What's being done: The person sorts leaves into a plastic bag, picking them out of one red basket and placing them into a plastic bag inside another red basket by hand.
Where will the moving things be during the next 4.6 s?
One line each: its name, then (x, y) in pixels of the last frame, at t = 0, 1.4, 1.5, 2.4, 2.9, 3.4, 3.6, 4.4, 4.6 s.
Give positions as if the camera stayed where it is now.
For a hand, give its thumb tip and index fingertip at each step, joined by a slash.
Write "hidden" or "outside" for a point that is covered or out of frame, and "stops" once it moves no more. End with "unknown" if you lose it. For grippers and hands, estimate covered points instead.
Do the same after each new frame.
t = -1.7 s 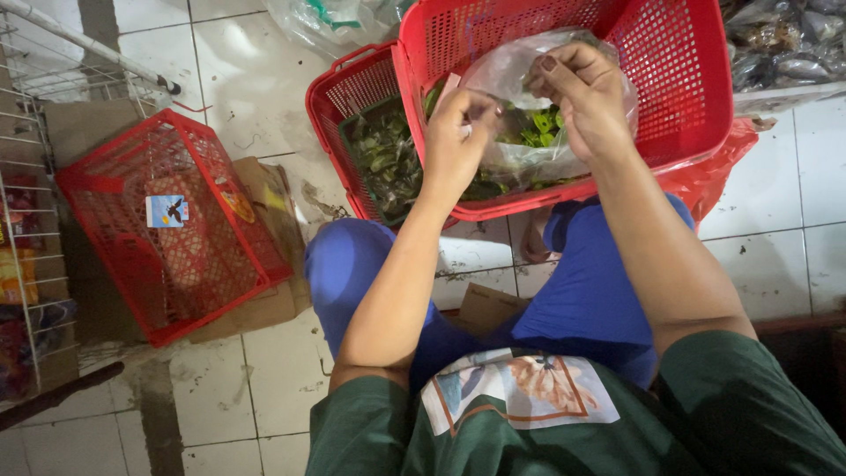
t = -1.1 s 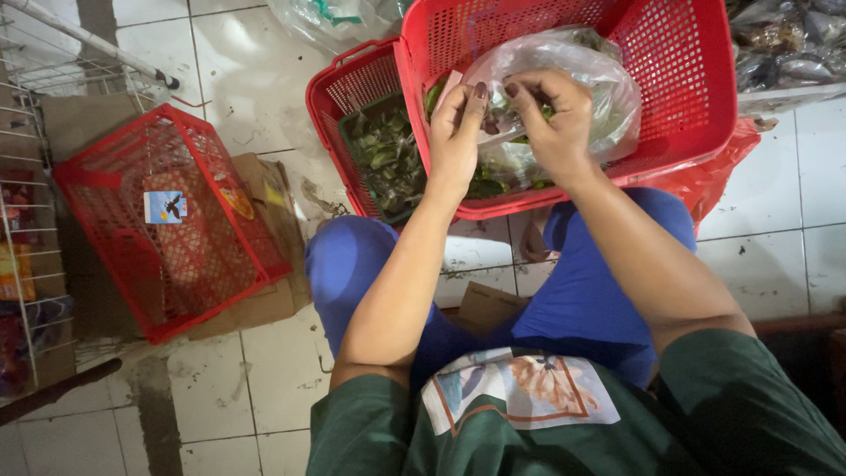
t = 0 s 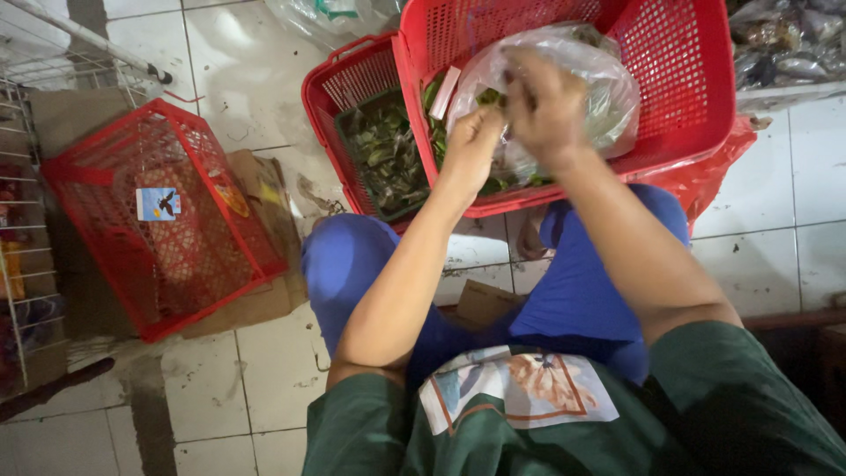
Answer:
small clear plastic bag: (506, 122) (481, 103) (475, 103) (486, 101) (434, 67) (460, 71) stops
small bunch of green leaves: hidden hidden hidden hidden hidden hidden hidden (504, 121) (541, 91)
left hand: (501, 109)/(508, 129) (484, 105)/(474, 108) (476, 102)/(468, 109) (476, 111)/(470, 103) (426, 80)/(413, 68) (450, 82)/(439, 67) (454, 78)/(442, 66) (461, 82)/(451, 69) (467, 81)/(457, 66)
right hand: (507, 88)/(503, 70) (480, 115)/(494, 91) (479, 123)/(491, 104) (497, 109)/(504, 88) (474, 165)/(458, 129) (489, 190)/(453, 157) (485, 201)/(450, 172) (495, 144)/(483, 125) (534, 115)/(530, 84)

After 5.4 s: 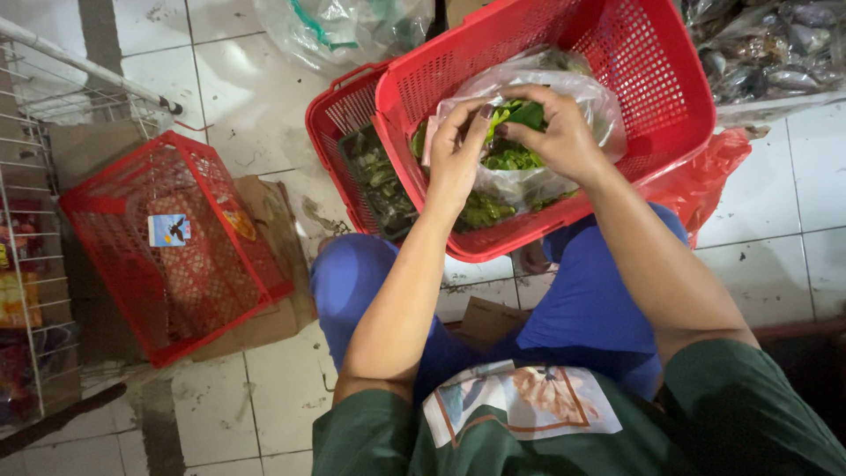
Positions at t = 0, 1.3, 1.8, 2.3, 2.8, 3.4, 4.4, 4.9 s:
small clear plastic bag: (465, 112) (460, 98) (465, 102) (518, 107) (450, 113) (432, 102) (449, 104) (452, 103)
small bunch of green leaves: (516, 118) (511, 111) (511, 124) (529, 114) (473, 123) (448, 105) (468, 117) (471, 117)
large bunch of green leaves: hidden hidden hidden hidden hidden (544, 118) (540, 111) (545, 94)
left hand: (488, 114)/(492, 103) (487, 130)/(469, 104) (480, 126)/(474, 102) (528, 156)/(521, 123) (459, 127)/(449, 108) (457, 125)/(450, 111) (466, 122)/(457, 118) (462, 117)/(452, 110)
right hand: (501, 134)/(500, 100) (507, 137)/(506, 95) (503, 120)/(501, 108) (544, 108)/(555, 91) (541, 137)/(526, 126) (556, 100)/(561, 91) (549, 135)/(538, 103) (538, 135)/(533, 105)

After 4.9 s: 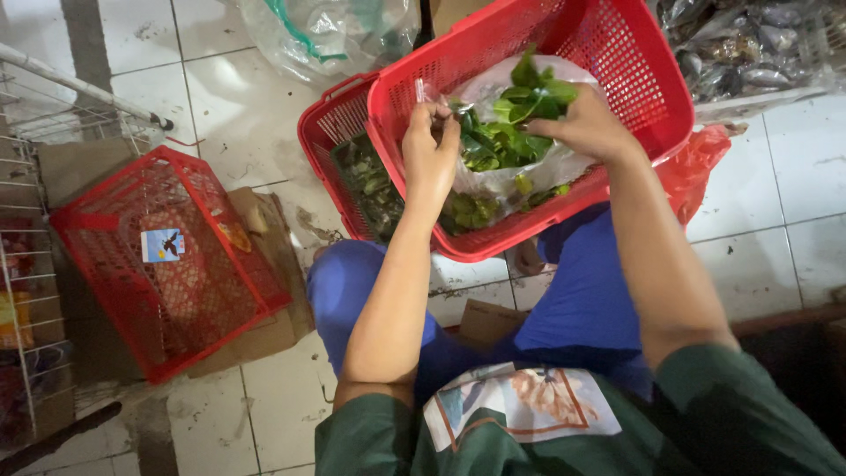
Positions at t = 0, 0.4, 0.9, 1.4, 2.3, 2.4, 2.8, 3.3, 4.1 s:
small clear plastic bag: (443, 106) (447, 101) (469, 102) (473, 104) (494, 100) (490, 102) (458, 108) (472, 101) (486, 95)
large bunch of green leaves: (533, 95) (524, 104) (517, 120) (509, 117) (512, 125) (508, 126) (492, 139) (497, 117) (494, 104)
left hand: (454, 119)/(444, 113) (455, 117)/(448, 111) (477, 127)/(480, 114) (473, 126)/(473, 115) (498, 140)/(483, 118) (494, 137)/(482, 124) (465, 129)/(453, 127) (485, 133)/(474, 115) (502, 152)/(503, 142)
right hand: (528, 135)/(522, 106) (507, 136)/(508, 100) (509, 135)/(504, 112) (502, 125)/(508, 102) (521, 116)/(531, 107) (513, 122)/(524, 114) (484, 167)/(484, 119) (505, 133)/(499, 116) (517, 121)/(525, 106)

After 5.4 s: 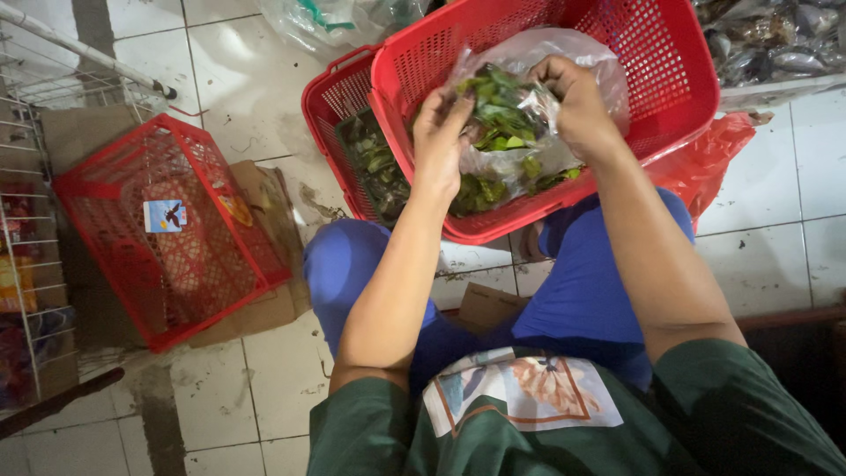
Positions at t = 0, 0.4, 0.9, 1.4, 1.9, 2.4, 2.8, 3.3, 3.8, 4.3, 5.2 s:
small clear plastic bag: (496, 95) (465, 82) (455, 80) (479, 86) (505, 86) (512, 86) (514, 88) (513, 88) (518, 108) (493, 103) (516, 123)
large bunch of green leaves: (493, 95) (465, 82) (452, 80) (475, 86) (500, 85) (507, 85) (507, 89) (509, 88) (518, 117) (496, 120) (507, 134)
dark green double leaf: hidden (534, 74) (581, 56) hidden hidden hidden hidden hidden hidden hidden hidden
left hand: (468, 95)/(467, 85) (423, 94)/(423, 85) (409, 97)/(408, 87) (436, 98)/(432, 82) (440, 93)/(442, 86) (451, 93)/(454, 89) (452, 88)/(453, 103) (450, 94)/(453, 87) (507, 116)/(494, 98) (486, 109)/(481, 107) (530, 137)/(517, 137)
right hand: (522, 99)/(530, 89) (557, 77)/(564, 63) (617, 50)/(627, 39) (525, 100)/(525, 61) (545, 93)/(546, 68) (547, 84)/(550, 67) (549, 88)/(549, 70) (553, 91)/(555, 70) (529, 93)/(532, 83) (506, 110)/(512, 83) (516, 117)/(518, 96)

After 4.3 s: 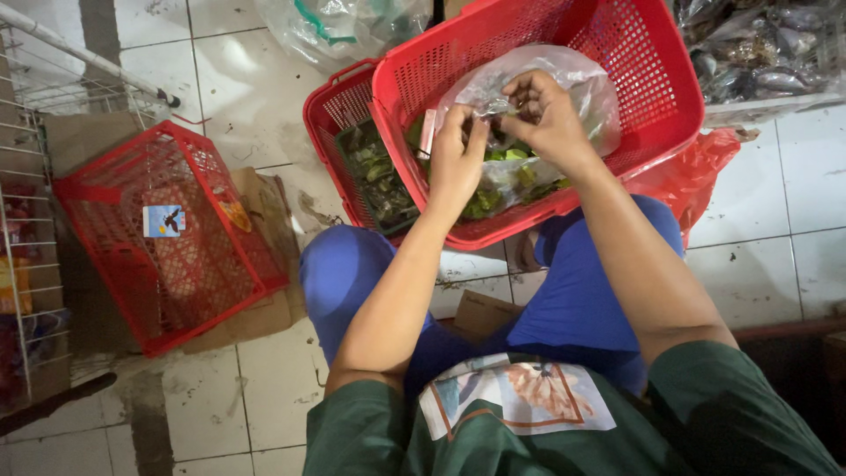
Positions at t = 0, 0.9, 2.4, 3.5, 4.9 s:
small clear plastic bag: (492, 116) (514, 136) (503, 114) (484, 116) (501, 124)
large bunch of green leaves: (494, 132) (505, 146) (494, 140) (481, 133) (495, 144)
left hand: (485, 121)/(481, 120) (527, 149)/(515, 149) (490, 137)/(486, 123) (476, 124)/(477, 119) (500, 141)/(493, 132)
right hand: (505, 123)/(511, 98) (514, 130)/(517, 111) (528, 122)/(522, 98) (621, 44)/(637, 20) (522, 127)/(526, 115)

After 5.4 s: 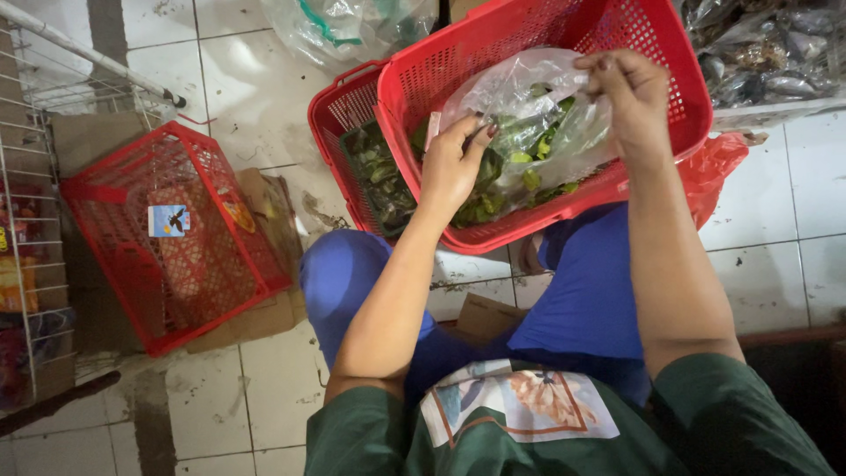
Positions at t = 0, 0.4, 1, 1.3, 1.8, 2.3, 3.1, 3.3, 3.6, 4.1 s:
small clear plastic bag: (502, 135) (509, 131) (516, 128) (512, 131) (511, 131) (507, 145) (511, 134) (514, 130) (522, 123) (543, 111)
left hand: (492, 129)/(485, 131) (491, 128)/(490, 129) (496, 132)/(491, 133) (495, 134)/(491, 129) (493, 138)/(491, 132) (498, 157)/(514, 138) (502, 148)/(510, 142) (500, 148)/(512, 121) (508, 152)/(520, 127) (521, 158)/(520, 151)
right hand: (598, 61)/(586, 60) (577, 70)/(537, 86) (548, 102)/(539, 98) (541, 116)/(537, 98) (535, 109)/(532, 117) (517, 126)/(529, 138) (530, 114)/(527, 121) (540, 95)/(534, 101) (557, 73)/(555, 78) (583, 35)/(590, 65)

